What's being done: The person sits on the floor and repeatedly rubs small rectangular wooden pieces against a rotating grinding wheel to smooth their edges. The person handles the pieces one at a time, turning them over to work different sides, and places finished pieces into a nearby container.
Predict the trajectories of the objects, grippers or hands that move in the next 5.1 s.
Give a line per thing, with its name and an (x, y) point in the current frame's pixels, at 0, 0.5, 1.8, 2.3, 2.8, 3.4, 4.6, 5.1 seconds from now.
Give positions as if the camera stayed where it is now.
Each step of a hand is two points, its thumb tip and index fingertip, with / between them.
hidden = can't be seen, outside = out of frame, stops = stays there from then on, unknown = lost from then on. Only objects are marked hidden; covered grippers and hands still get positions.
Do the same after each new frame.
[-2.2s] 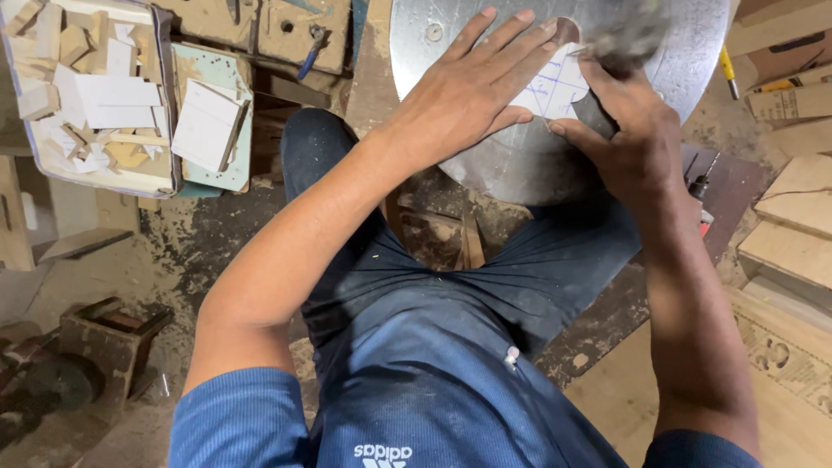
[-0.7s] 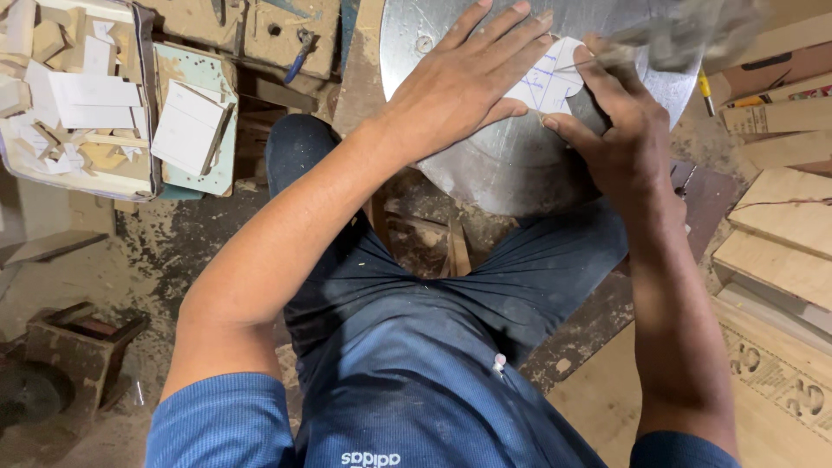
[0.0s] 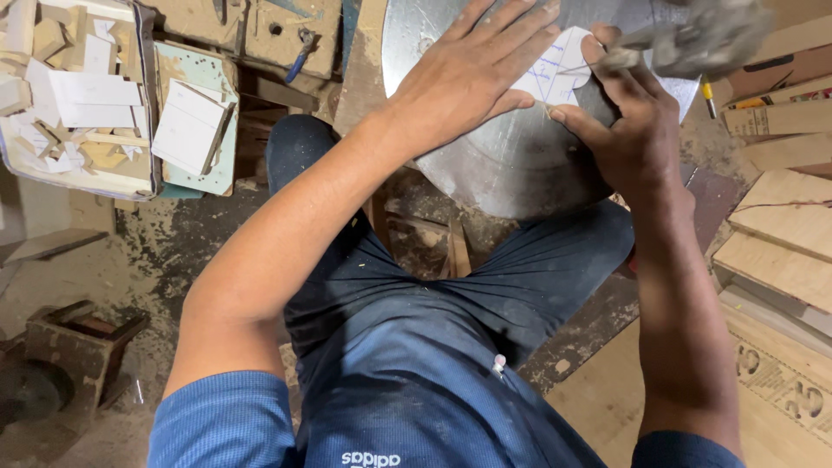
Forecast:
small white-faced wooden piece with curved edge and blue lines: (560, 68) (559, 66) (559, 53) (566, 89) (573, 122) (577, 151) (554, 82) (556, 80)
left hand: (529, 109)/(554, 27) (529, 104)/(553, 24) (528, 96)/(555, 13) (232, 124)/(197, 108) (291, 215)/(261, 198) (497, 128)/(499, 68) (510, 101)/(542, 52) (512, 98)/(544, 48)
right hand: (556, 118)/(586, 65) (559, 116)/(593, 48) (560, 104)/(594, 57) unknown

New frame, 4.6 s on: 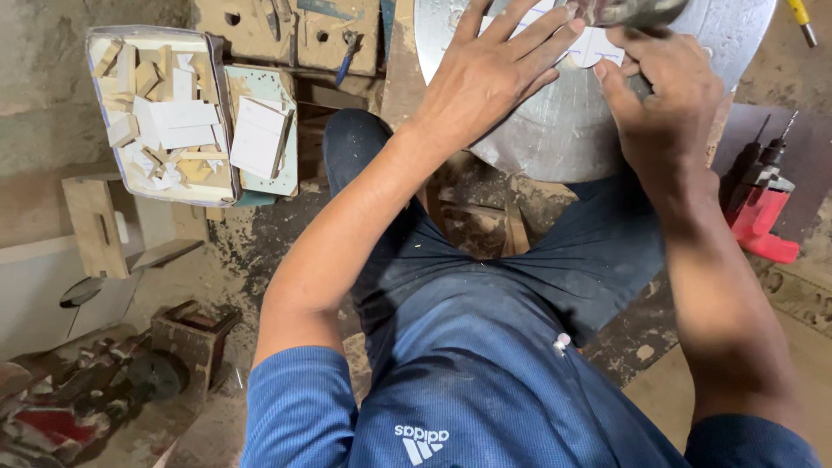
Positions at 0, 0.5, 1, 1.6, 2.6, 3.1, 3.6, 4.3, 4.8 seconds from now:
small white-faced wooden piece with curved edge and blue lines: (593, 47) (594, 44) (595, 41) (599, 39) (596, 35) (592, 32) (598, 29) (593, 40) (543, 75)
angular V-shaped white-faced wooden piece: (536, 16) (536, 16) (536, 16) (536, 16) (536, 16) (536, 16) (536, 16) (536, 16) (384, 54)
left hand: (547, 74)/(577, 18) (549, 71)/(578, 13) (548, 68)/(578, 12) (551, 67)/(573, 13) (548, 64)/(575, 9) (548, 64)/(575, 6) (552, 58)/(577, 4) (555, 72)/(580, 11) (469, 51)/(472, 14)
right hand: (608, 75)/(615, 48) (615, 74)/(617, 42) (609, 67)/(616, 38) (612, 68)/(620, 39) (610, 61)/(621, 45) (610, 59)/(622, 41) (617, 55)/(626, 33) (609, 69)/(623, 39) (538, 107)/(545, 89)

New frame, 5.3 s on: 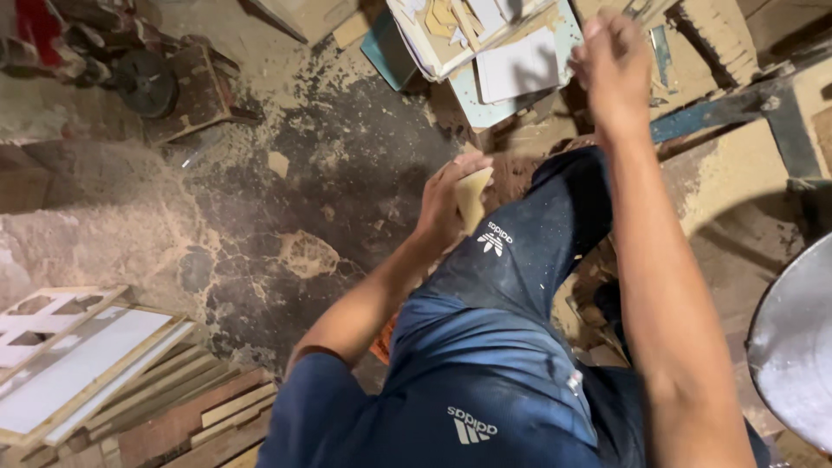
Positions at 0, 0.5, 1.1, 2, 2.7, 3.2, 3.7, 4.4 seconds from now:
angular V-shaped white-faced wooden piece: (472, 195) (661, 252) (801, 402) (813, 419) outside outside stops
left hand: (466, 163)/(482, 154) (650, 215)/(674, 210) (748, 368)/(791, 353) (753, 394)/outside (803, 366)/outside (814, 364)/outside (818, 363)/outside (818, 360)/outside
right hand: (587, 46)/(591, 35) (642, 288)/(672, 271) (738, 406)/(790, 415) (794, 429)/(821, 432) outside outside outside outside

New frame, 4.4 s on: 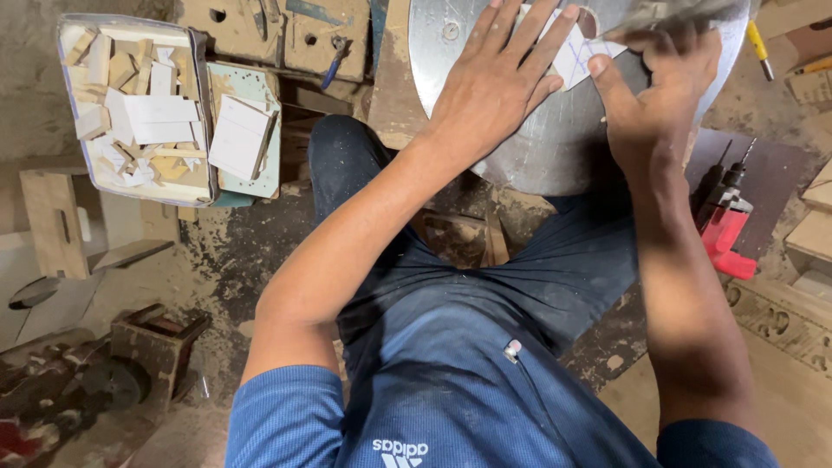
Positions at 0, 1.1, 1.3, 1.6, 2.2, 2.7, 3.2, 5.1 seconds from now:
angular V-shaped white-faced wooden piece: (576, 53) (569, 44) (576, 42) (577, 44) (583, 34) (584, 30) (585, 19) hidden
left hand: (561, 82)/(568, 6) (561, 73)/outside (562, 73)/outside (564, 71)/outside (570, 63)/outside (567, 60)/outside (569, 50)/outside unknown
right hand: (593, 74)/(613, 47) (593, 61)/(612, 39) (597, 62)/(619, 41) (604, 65)/(645, 16) (607, 52)/(675, 3) (656, 20)/outside (616, 39)/outside (520, 231)/(521, 223)

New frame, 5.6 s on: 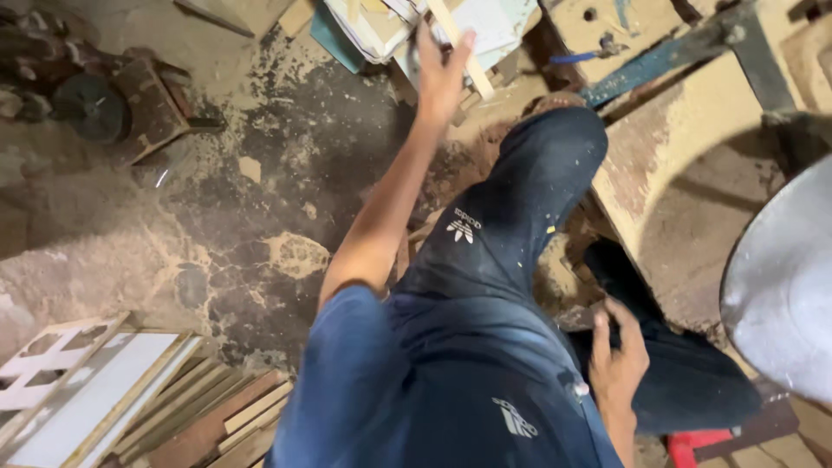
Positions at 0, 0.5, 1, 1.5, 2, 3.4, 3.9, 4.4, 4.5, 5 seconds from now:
white rectangular wooden board: (465, 39) (778, 362) (820, 311) (824, 304) (829, 299) outside outside outside stops
left hand: (488, 55)/(451, 25) (702, 361)/(801, 287) (731, 345)/outside (754, 348)/outside (755, 346)/outside (766, 340)/outside (766, 336)/outside (769, 338)/outside (769, 339)/outside (774, 337)/outside
right hand: (601, 313)/(614, 300) (778, 383)/outside (770, 382)/outside (773, 370)/outside (777, 367)/outside (789, 359)/outside (784, 357)/outside stops

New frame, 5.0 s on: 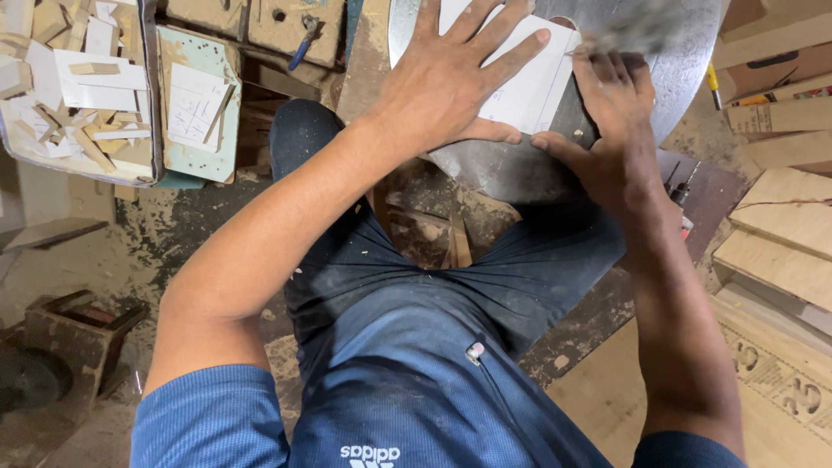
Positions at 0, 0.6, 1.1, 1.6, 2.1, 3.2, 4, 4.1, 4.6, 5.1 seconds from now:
white rectangular wooden board: (502, 62) (508, 63) (514, 56) (514, 52) (517, 49) (518, 35) (520, 20) (519, 18) (524, 21) (525, 24)
left hand: (510, 143)/(543, 30) (511, 136)/(548, 26) (513, 132)/(550, 20) (517, 130)/(553, 15) (520, 127)/(555, 10) (520, 113)/(559, 0) (520, 104)/outside (521, 101)/outside (532, 100)/outside (529, 104)/outside
right hand: (534, 144)/(578, 53) (533, 142)/(578, 53) (537, 136)/(578, 49) (540, 133)/(588, 41) (545, 130)/(590, 42) (547, 119)/(597, 26) (547, 107)/(587, 34) (547, 103)/(597, 20) (564, 110)/(585, 79) (564, 107)/(583, 80)

